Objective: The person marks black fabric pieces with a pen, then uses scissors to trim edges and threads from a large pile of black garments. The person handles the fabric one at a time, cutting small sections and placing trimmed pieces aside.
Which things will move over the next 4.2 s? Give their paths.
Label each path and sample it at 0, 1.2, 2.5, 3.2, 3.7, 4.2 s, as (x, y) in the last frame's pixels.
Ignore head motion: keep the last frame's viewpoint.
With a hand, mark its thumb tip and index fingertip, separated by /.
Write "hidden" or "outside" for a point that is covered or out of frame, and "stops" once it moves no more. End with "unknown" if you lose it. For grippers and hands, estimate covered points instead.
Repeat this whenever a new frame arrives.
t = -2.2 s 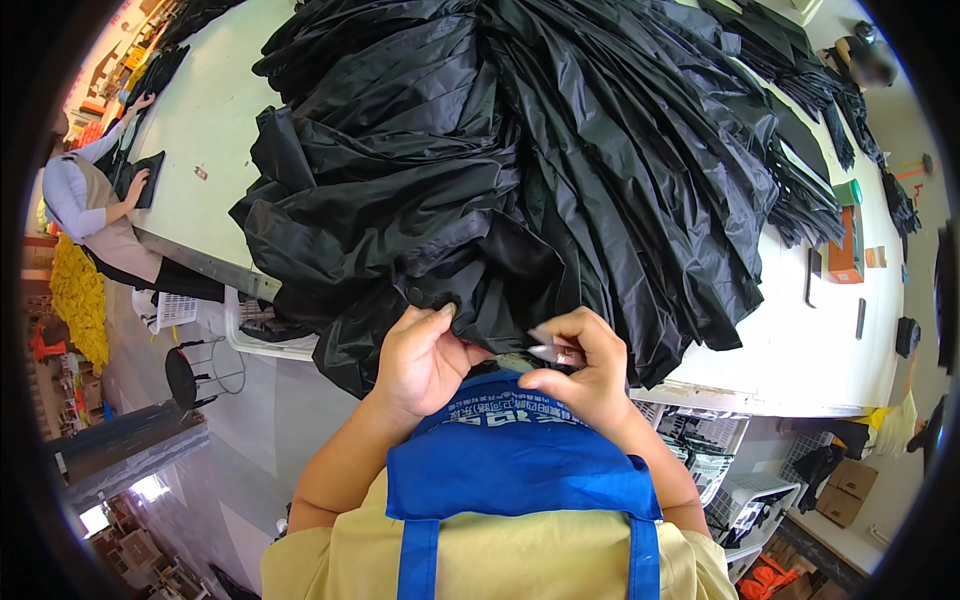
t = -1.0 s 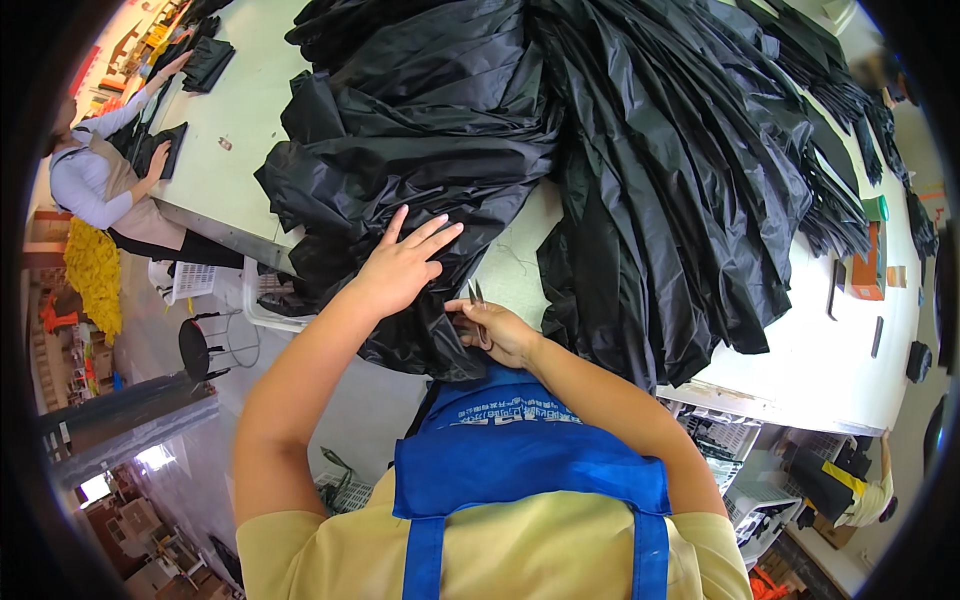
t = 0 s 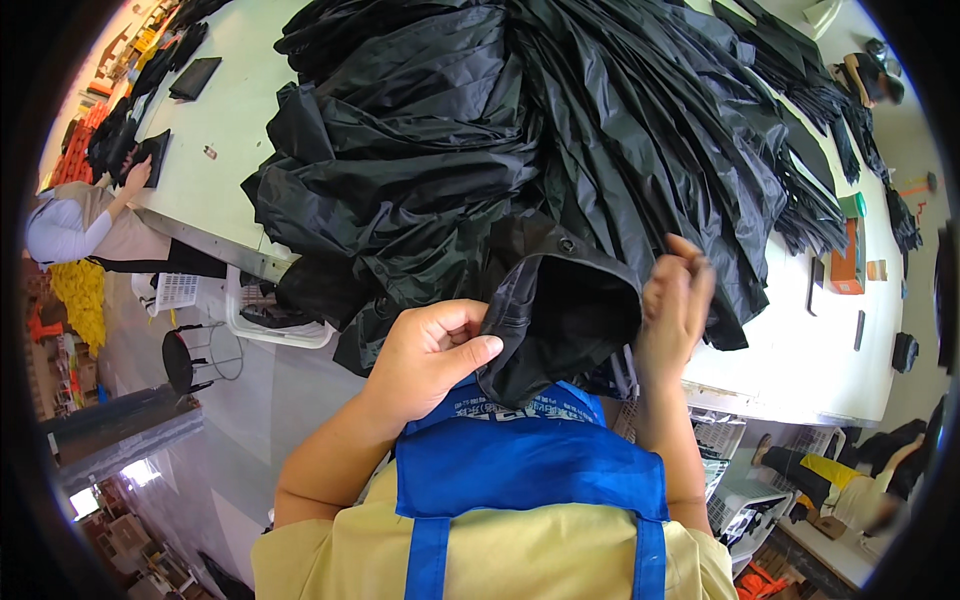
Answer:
small thread snips: (696, 267) (543, 315) (744, 320) (744, 306) (673, 361) (696, 412)
black garment piece with cuff: (555, 307) (554, 289) (402, 329) hidden hidden hidden
black garment piece with cuff: hidden hidden (664, 326) (669, 314) (622, 295) (638, 320)
left hand: (497, 343)/(508, 330) (504, 315)/(526, 296) (407, 417)/(408, 401) (619, 353)/(637, 316) (565, 298)/(563, 193) (574, 340)/(635, 303)
right hand: (681, 265)/(666, 245) (563, 333)/(566, 300) (730, 314)/(711, 305) (731, 294)/(695, 275) (643, 354)/(674, 320) (682, 367)/(684, 365)

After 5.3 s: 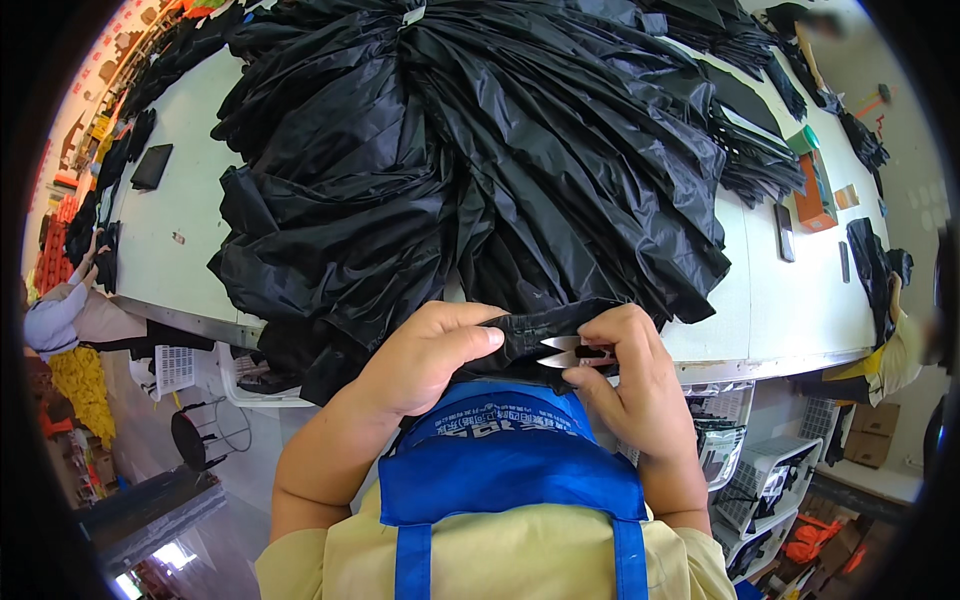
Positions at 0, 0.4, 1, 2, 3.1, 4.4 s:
small thread snips: (574, 352) (564, 347) (555, 341) (565, 368) (633, 337) (635, 292)
black garment piece with cuff: (533, 315) (529, 309) (522, 311) (403, 346) hidden hidden
black garment piece with cuff: hidden hidden hidden (529, 324) (536, 324) (479, 333)
left hand: (495, 342)/(527, 339) (497, 340)/(527, 342) (498, 354)/(519, 352) (392, 406)/(394, 394) (503, 309)/(524, 314) (456, 366)/(478, 367)
right hand: (568, 373)/(588, 329) (560, 367)/(582, 331) (552, 364)/(574, 329) (564, 367)/(576, 365) (606, 352)/(628, 311) (619, 306)/(632, 283)

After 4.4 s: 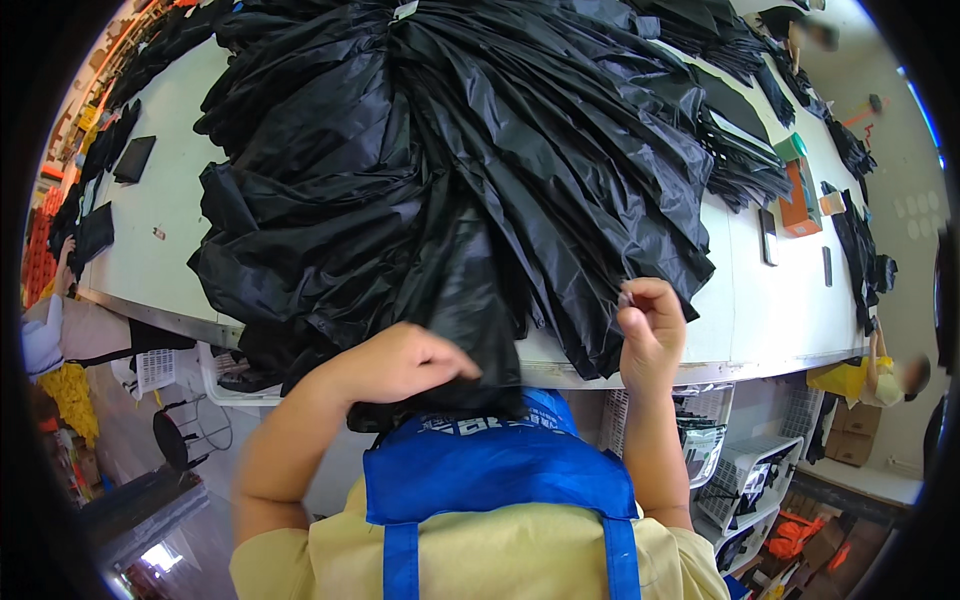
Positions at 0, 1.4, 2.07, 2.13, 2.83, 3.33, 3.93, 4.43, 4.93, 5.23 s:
small thread snips: (624, 300) (617, 280) (558, 294) (560, 293) (614, 303) (535, 304) (577, 288) (581, 321) (554, 298) (543, 298)
black garment piece with cuff: (588, 307) (520, 301) (504, 299) (503, 299) (517, 304) (507, 313) (518, 318) (512, 312) stops
left hand: (442, 371)/(464, 372) (476, 299)/(498, 307) (464, 313)/(502, 310) (465, 312)/(503, 309) (459, 299)/(496, 291) (468, 304)/(503, 301) (502, 303)/(487, 286) (500, 279)/(505, 275) (498, 278)/(507, 267) (499, 280)/(505, 266)
right hand: (608, 314)/(621, 291) (585, 297)/(570, 282) (563, 314)/(571, 278) (560, 316)/(571, 277) (563, 332)/(605, 270) (544, 320)/(557, 296) (577, 324)/(565, 275) (576, 343)/(598, 295) (553, 319)/(575, 285) (542, 316)/(566, 287)

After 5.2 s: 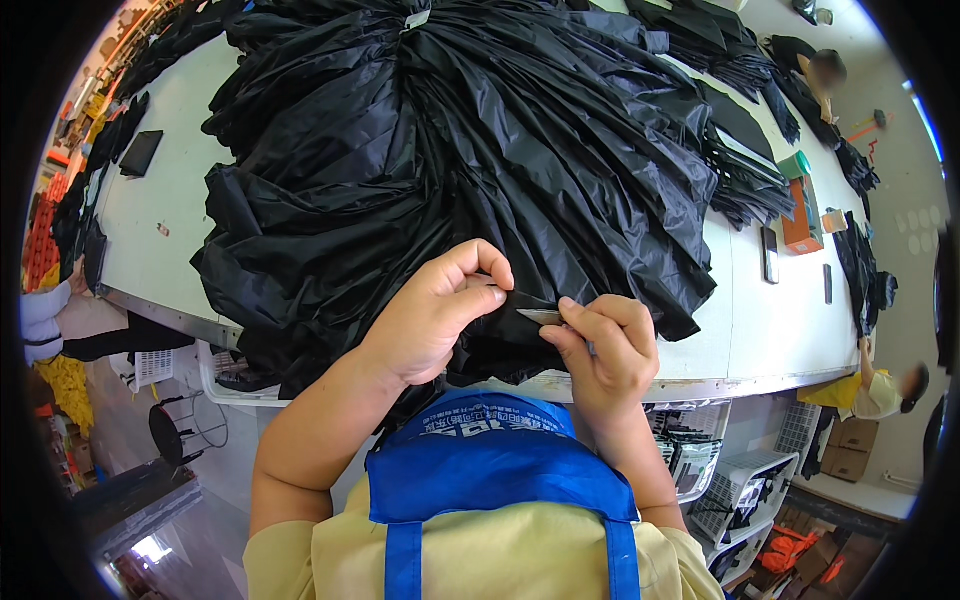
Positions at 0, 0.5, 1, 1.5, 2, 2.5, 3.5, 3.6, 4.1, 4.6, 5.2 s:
small thread snips: (546, 316) (577, 353) (539, 329) (555, 297) (555, 242) (582, 349) (534, 328) (528, 326) (521, 321) (565, 286) (598, 259)
black garment piece with cuff: (510, 330) (403, 345) hidden hidden hidden hidden hidden hidden hidden hidden hidden
black garment piece with cuff: hidden (510, 303) (508, 308) (499, 280) (496, 278) (501, 282) (498, 284) (497, 281) (501, 282) (504, 280) (511, 295)
left hand: (503, 298)/(510, 285) (382, 379)/(403, 355) (486, 333)/(494, 310) (473, 273)/(476, 249) (465, 293)/(480, 285) (482, 297)/(474, 281) (480, 302)/(482, 281) (478, 303)/(481, 280) (482, 305)/(485, 282) (481, 304)/(485, 290) (441, 263)/(448, 266)
right hand: (544, 334)/(569, 306) (567, 358)/(575, 333) (525, 332)/(533, 308) (533, 295)/(536, 278) (538, 246)/(534, 237) (543, 340)/(543, 324) (529, 345)/(541, 315) (526, 343)/(535, 315) (516, 337)/(522, 311) (530, 300)/(556, 253) (568, 266)/(562, 279)

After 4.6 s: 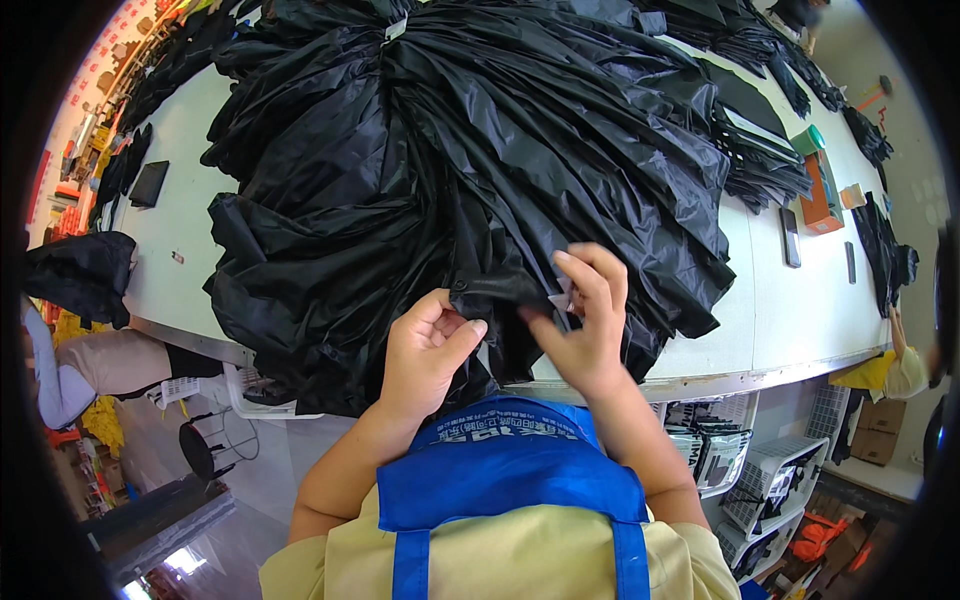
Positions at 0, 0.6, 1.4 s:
small thread snips: (566, 297) (600, 265) (609, 370)
black garment piece with cuff: (498, 297) (509, 312) (425, 340)
left hand: (479, 322)/(482, 307) (435, 282)/(444, 284) (412, 354)/(416, 332)
right hand: (531, 313)/(552, 264) (568, 275)/(563, 289) (599, 379)/(616, 351)

